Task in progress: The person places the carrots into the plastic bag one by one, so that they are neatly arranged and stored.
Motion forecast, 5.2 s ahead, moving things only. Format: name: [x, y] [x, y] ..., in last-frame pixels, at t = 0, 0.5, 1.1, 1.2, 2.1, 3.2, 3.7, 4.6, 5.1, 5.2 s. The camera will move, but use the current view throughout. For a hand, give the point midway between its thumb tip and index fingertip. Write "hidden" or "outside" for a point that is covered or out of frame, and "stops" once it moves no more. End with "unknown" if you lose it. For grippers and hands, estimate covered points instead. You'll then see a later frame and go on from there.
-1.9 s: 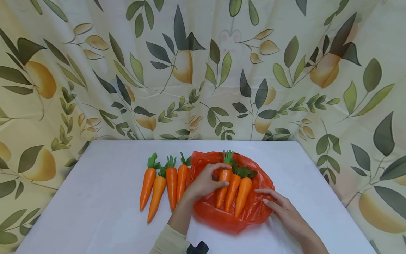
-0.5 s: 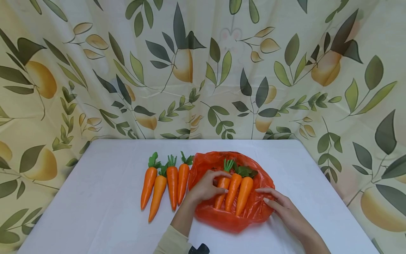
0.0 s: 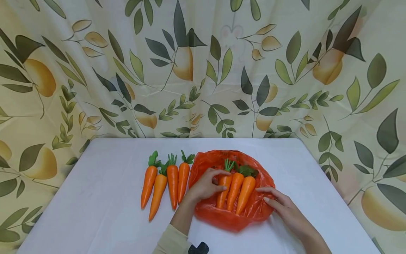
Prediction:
left hand: [236, 181] [236, 181] [235, 178] [235, 176] [226, 172] [183, 167] [160, 167] [160, 174] [162, 178] [162, 178]

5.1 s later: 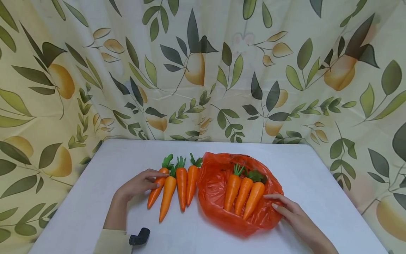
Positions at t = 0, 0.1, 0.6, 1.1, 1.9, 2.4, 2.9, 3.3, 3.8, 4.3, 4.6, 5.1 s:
orange carrot with broad green leaves: [157, 186] [157, 186] [158, 186] [156, 179] [161, 175] [167, 170] [175, 166] [184, 168] [195, 169] [206, 168] [215, 169] [225, 180]
left hand: [171, 180] [171, 180] [172, 180] [169, 173] [174, 168] [180, 164] [188, 160] [196, 163] [208, 162] [219, 162] [229, 163] [239, 173]

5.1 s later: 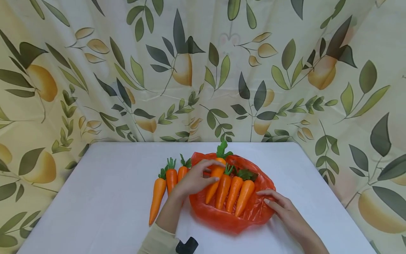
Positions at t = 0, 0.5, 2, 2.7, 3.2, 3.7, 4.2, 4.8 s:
orange carrot with broad green leaves: [214, 179] [217, 183] [211, 187] stops
left hand: [229, 172] [232, 176] [222, 180] [222, 180] [223, 178] [219, 176] [197, 170] [171, 172]

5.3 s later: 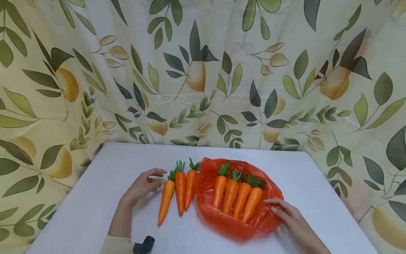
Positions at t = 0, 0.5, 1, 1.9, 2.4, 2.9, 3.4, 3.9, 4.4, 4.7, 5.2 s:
yellowish-orange carrot: [166, 200] [166, 200] [166, 199] [168, 199] [167, 202] [167, 202] [164, 191] [166, 185] [169, 178] [173, 174] [183, 173]
left hand: [172, 177] [176, 183] [178, 188] [178, 188] [181, 192] [179, 193] [175, 180] [175, 175] [180, 167] [184, 165] [194, 163]

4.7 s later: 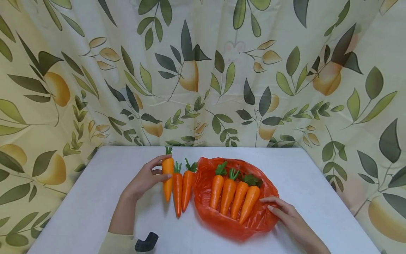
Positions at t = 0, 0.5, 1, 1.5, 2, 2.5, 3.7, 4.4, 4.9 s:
yellowish-orange carrot: [167, 176] [177, 174] [187, 174] [196, 175] [208, 178] [219, 183] [241, 200] stops
left hand: [180, 166] [190, 164] [200, 163] [209, 164] [222, 167] [233, 173] [257, 192] [259, 196] [258, 196]

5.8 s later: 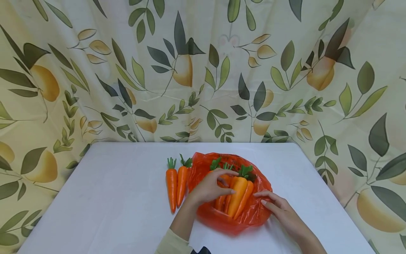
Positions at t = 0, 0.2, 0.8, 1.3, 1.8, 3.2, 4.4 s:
left hand: [244, 183] [239, 181] [223, 177] [204, 172] [188, 171] [184, 178] [180, 174]

